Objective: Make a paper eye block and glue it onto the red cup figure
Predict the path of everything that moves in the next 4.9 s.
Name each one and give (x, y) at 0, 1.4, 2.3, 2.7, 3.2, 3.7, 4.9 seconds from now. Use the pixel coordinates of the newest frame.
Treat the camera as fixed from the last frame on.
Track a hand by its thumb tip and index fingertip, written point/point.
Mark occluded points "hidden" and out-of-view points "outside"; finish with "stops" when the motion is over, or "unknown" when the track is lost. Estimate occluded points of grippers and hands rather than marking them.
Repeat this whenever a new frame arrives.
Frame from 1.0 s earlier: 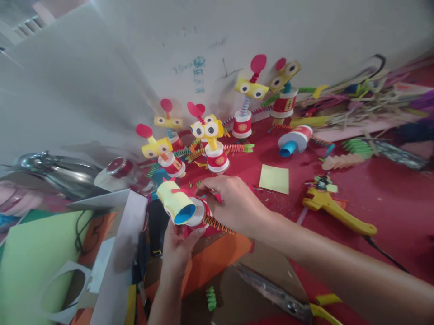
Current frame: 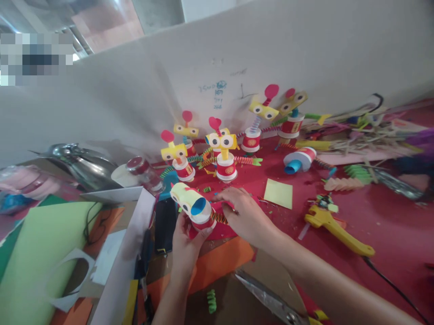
right hand: (226, 206)/(210, 205) (210, 207)/(204, 205) (188, 193)/(171, 184) (193, 200)/(173, 186) (202, 199)/(182, 183) (206, 189)/(194, 188) (211, 194)/(203, 198)

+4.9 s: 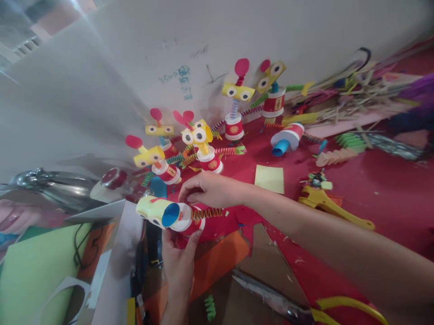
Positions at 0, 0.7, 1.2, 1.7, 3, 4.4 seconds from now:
red cup figure with paper eye block: (183, 218) (181, 220) (172, 228) (175, 226) (174, 229) (178, 226)
left hand: (197, 226)/(177, 213) (197, 228)/(178, 215) (197, 228)/(176, 217) (197, 228)/(175, 218) (197, 228)/(176, 218) (202, 231)/(174, 223)
right hand: (190, 198)/(181, 204) (189, 196)/(184, 200) (180, 210)/(177, 207) (185, 206)/(182, 206) (183, 208)/(178, 210) outside

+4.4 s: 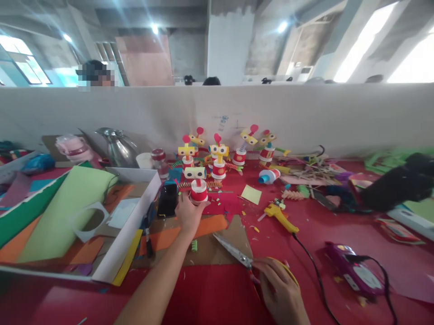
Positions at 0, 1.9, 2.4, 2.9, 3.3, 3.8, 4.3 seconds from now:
left hand: (207, 200)/(190, 191) outside outside unknown
right hand: (262, 270)/(250, 266) outside outside outside outside outside (227, 293)/(224, 299)

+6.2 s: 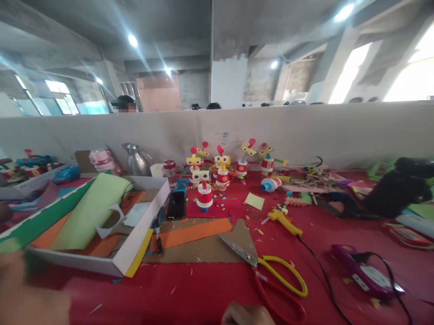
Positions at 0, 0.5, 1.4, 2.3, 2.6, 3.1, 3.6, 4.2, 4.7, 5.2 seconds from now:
small green paper spring: (194, 239) (184, 234) (207, 223) (205, 217) (205, 218) (204, 219) (204, 218) (204, 217) (211, 227) (211, 221)
yellow hot glue gun: (283, 220) (283, 220) (280, 213) (241, 226) (241, 226) (244, 226) (245, 229) (278, 227) (283, 230) (283, 230)

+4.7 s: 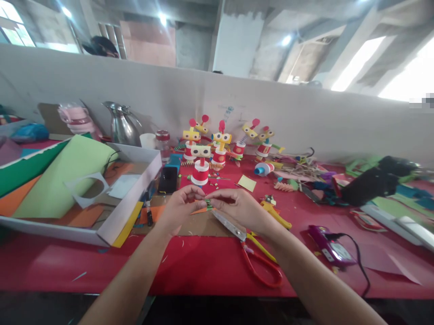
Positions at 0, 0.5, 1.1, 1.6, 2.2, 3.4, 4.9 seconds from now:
red cup figure with paper eye block: (201, 171) (201, 171) (200, 162) stops
small green paper spring: (210, 205) (213, 198) (206, 161) (201, 140) (201, 142) (204, 143) (204, 143)
left hand: (209, 203)/(202, 195) (200, 194)/(198, 190) (209, 160)/(189, 151) (212, 157)/(194, 150) (208, 157)/(196, 149) stops
right hand: (210, 200)/(203, 201) (215, 198)/(211, 195) (205, 130)/(207, 129) (201, 139)/(201, 137) (200, 141)/(199, 139) (206, 141)/(201, 138) (207, 144)/(201, 138)

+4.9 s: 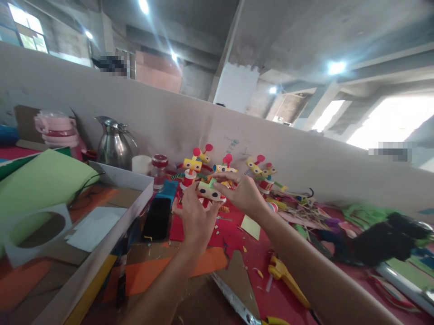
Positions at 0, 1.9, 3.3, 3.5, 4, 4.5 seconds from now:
red cup figure with paper eye block: (206, 201) (201, 211) stops
left hand: (215, 198)/(201, 183) outside outside (169, 323)/(176, 296) (234, 256)/(228, 249) (232, 253)/(229, 252)

